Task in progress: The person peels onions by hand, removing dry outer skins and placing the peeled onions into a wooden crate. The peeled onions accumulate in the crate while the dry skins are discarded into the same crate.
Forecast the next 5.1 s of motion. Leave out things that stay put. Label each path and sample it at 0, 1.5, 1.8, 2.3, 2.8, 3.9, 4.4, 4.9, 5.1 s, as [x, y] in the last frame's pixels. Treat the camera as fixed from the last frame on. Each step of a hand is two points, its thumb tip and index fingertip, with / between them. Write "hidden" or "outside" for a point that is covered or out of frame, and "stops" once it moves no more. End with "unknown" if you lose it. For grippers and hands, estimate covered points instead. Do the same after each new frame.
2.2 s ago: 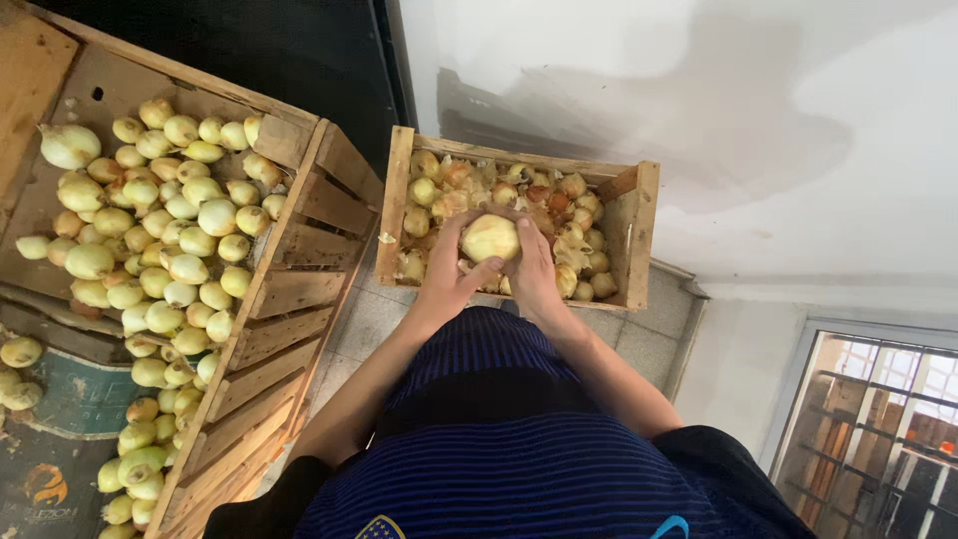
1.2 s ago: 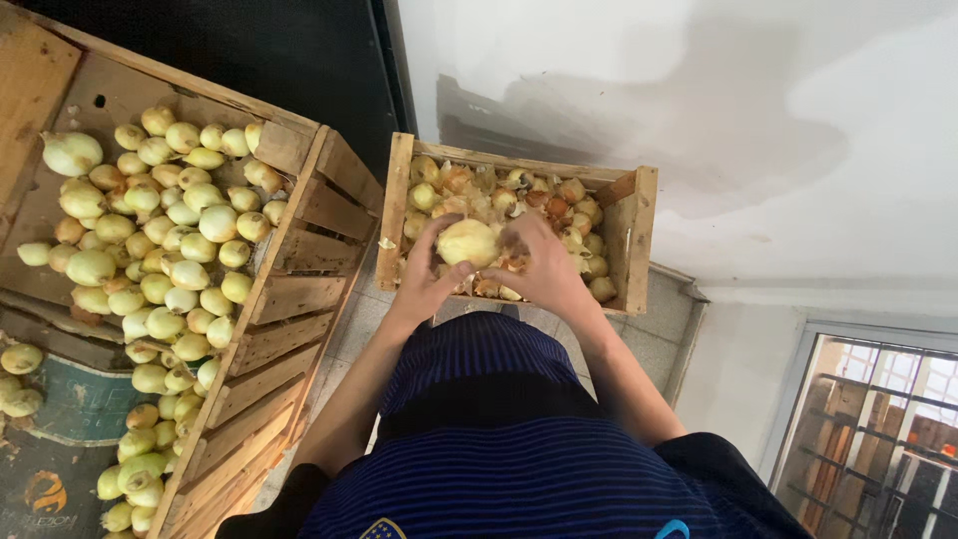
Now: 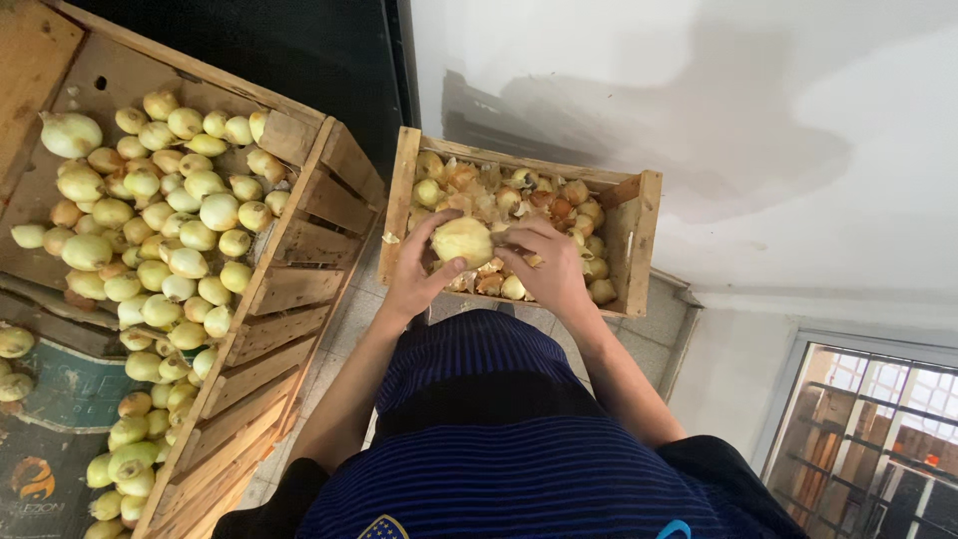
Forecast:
large pale yellow onion: [463, 243] [460, 259] [463, 255] [463, 280] [455, 286] [452, 278] [456, 277] [464, 280] [471, 285]
left hand: [468, 259]/[458, 215] [476, 275]/[466, 227] [487, 276]/[469, 227] [457, 246]/[483, 239] [460, 239]/[480, 252] [453, 233]/[472, 244] [452, 235]/[472, 244] [462, 268]/[476, 242] [492, 309]/[484, 251]
right hand: [490, 252]/[499, 244] [485, 256]/[488, 256] [487, 252]/[494, 253] [486, 280]/[474, 262] [473, 282]/[474, 272] [471, 296]/[474, 270] [464, 287]/[496, 271] [492, 252]/[495, 228] [487, 268]/[480, 246]

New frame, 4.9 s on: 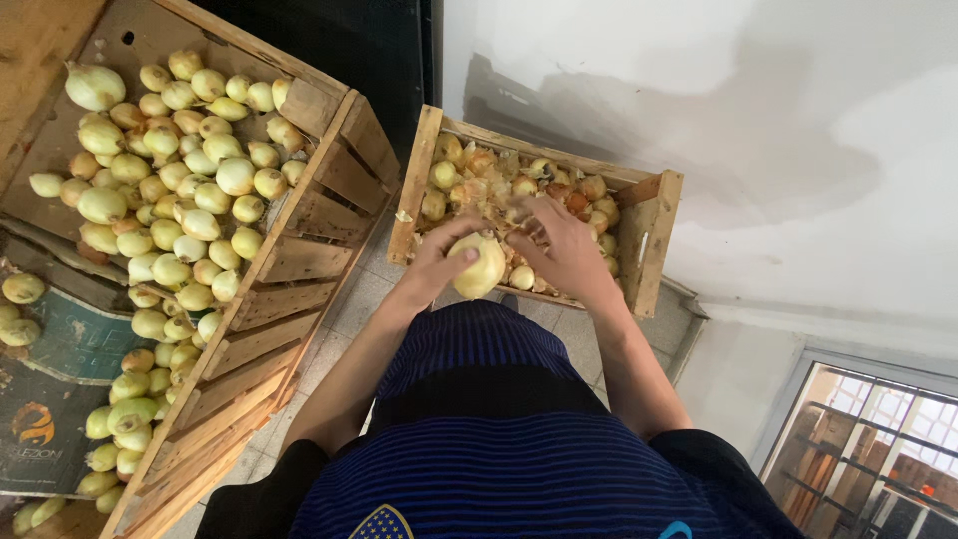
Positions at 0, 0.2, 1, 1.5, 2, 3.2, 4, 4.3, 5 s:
large pale yellow onion: [477, 265] [485, 269] [475, 250] [480, 241] [474, 255] [466, 256] [472, 256] [469, 256] [467, 250]
left hand: [477, 252]/[492, 228] [504, 295]/[501, 237] [517, 293]/[484, 222] [488, 265]/[482, 214] [472, 254]/[485, 223] [472, 255]/[474, 224] [481, 249]/[481, 232] [455, 235]/[485, 227] [464, 232]/[476, 223]
right hand: [508, 238]/[513, 214] [503, 254]/[497, 231] [499, 264]/[501, 270] [510, 252]/[506, 240] [498, 269]/[500, 252] [514, 233]/[528, 238] [500, 240]/[504, 240] [536, 223]/[534, 222] [476, 277]/[494, 245]

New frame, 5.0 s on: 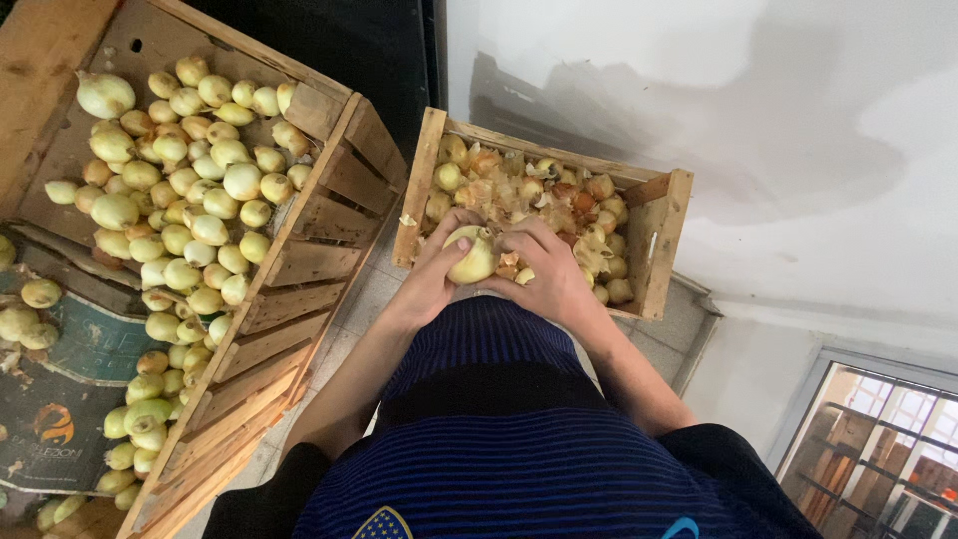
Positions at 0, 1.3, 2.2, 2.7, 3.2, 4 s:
large pale yellow onion: [470, 255] [418, 275] [368, 350] [377, 340] [370, 315] [413, 274]
left hand: [466, 237]/[479, 227] [424, 257]/[421, 239] [357, 335]/[362, 320] [370, 327]/[370, 314] [355, 302]/[360, 288] [455, 285]/[404, 241]
right hand: [479, 281]/[497, 249] [440, 291]/[446, 260] [397, 352]/[395, 335] [402, 340]/[401, 322] [421, 323]/[419, 317] [422, 262]/[427, 245]

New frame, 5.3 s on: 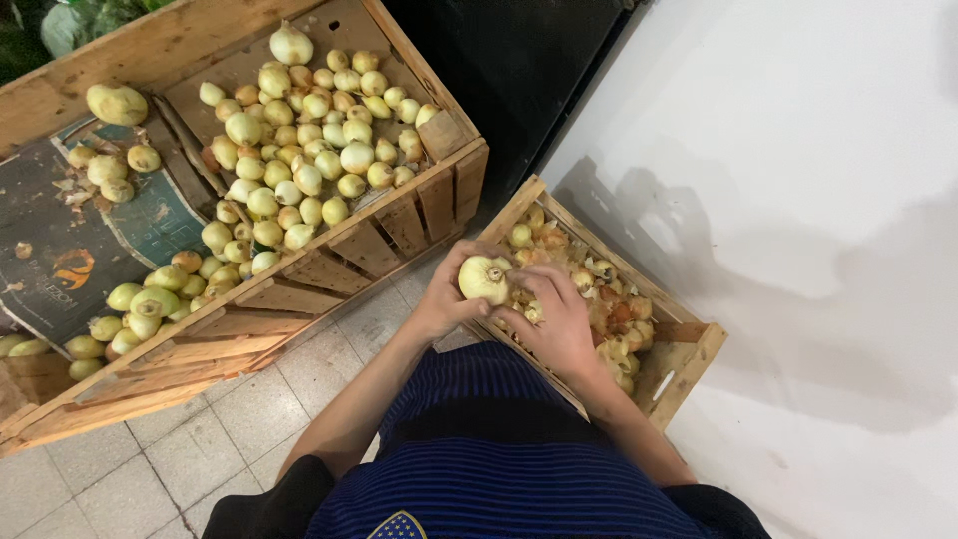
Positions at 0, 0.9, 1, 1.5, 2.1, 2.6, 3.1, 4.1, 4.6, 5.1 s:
large pale yellow onion: [484, 280] [471, 283] [469, 281] [467, 257] [503, 274] [509, 282] [505, 275] [508, 278] [501, 259] [518, 276]
left hand: [489, 311]/[492, 254] [484, 300]/[475, 259] [480, 296]/[472, 256] [450, 259]/[460, 227] [483, 259]/[508, 242] [488, 260]/[515, 247] [488, 263]/[506, 247] [489, 257]/[511, 244] [473, 241]/[499, 229] [529, 292]/[525, 251]
right hand: [495, 307]/[513, 271] [496, 280]/[503, 278] [497, 278]/[501, 278] [523, 280]/[523, 278] [523, 287]/[531, 277] [535, 287]/[538, 286] [516, 296]/[536, 275] [530, 286]/[535, 284] [546, 291]/[552, 290] [543, 271]/[547, 264]

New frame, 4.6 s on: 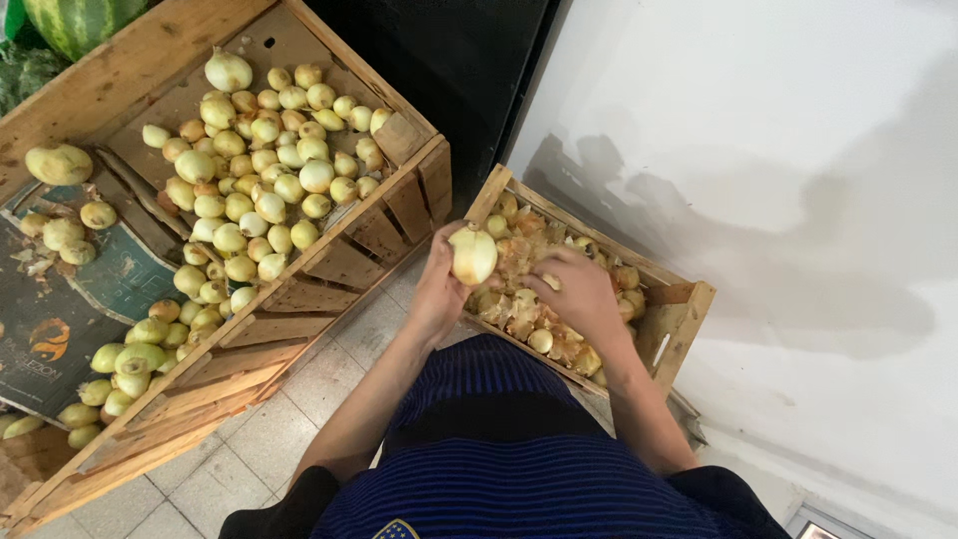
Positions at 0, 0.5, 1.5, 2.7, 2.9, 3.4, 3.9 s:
large pale yellow onion: [473, 255] [491, 270] [474, 259] [489, 276] [485, 270] [485, 268] [478, 258]
left hand: [441, 242]/[467, 224] [504, 285]/[493, 245] [477, 278]/[471, 228] [515, 306]/[496, 246] [512, 303]/[488, 241] [501, 298]/[481, 242] [486, 276]/[473, 227]
right hand: [524, 279]/[530, 276] [515, 261]/[519, 253] [554, 262]/[549, 264] [505, 268]/[509, 265] [512, 275]/[511, 277] [514, 290]/[512, 264] [534, 284]/[534, 254]

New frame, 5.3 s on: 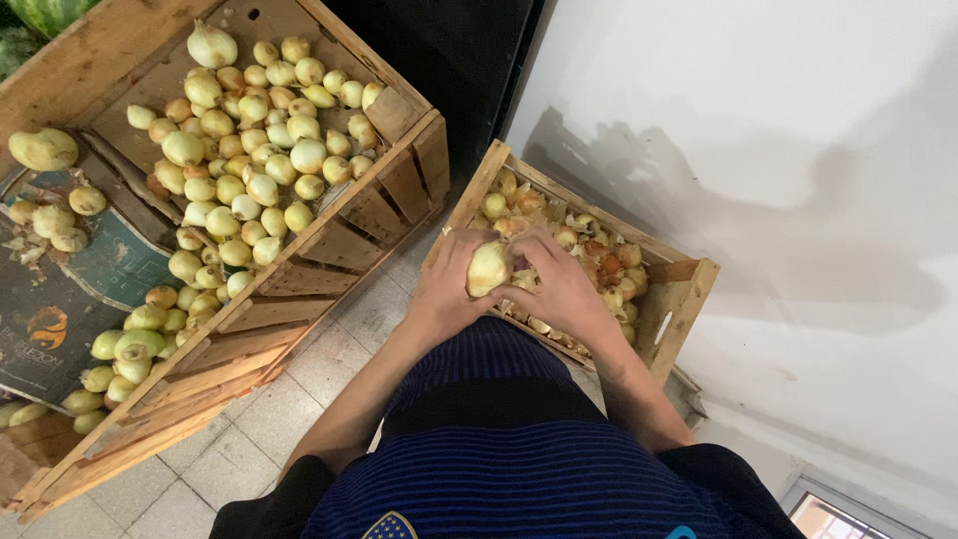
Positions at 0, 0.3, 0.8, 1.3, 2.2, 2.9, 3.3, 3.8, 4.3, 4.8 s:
left hand: [514, 291]/[490, 240] [515, 290]/[488, 241] [508, 288]/[489, 240] [507, 299]/[485, 242] [514, 284]/[492, 228] [513, 283]/[482, 227] [476, 264]/[479, 225] [494, 273]/[491, 225] [505, 288]/[508, 246] [500, 275]/[508, 241]
right hand: [490, 287]/[510, 257] [489, 290]/[513, 262] [489, 290]/[512, 261] [492, 290]/[509, 262] [493, 278]/[512, 246] [496, 275]/[516, 263] [512, 290]/[520, 281] [490, 302]/[513, 261] [498, 311]/[534, 276] [515, 279]/[524, 267]

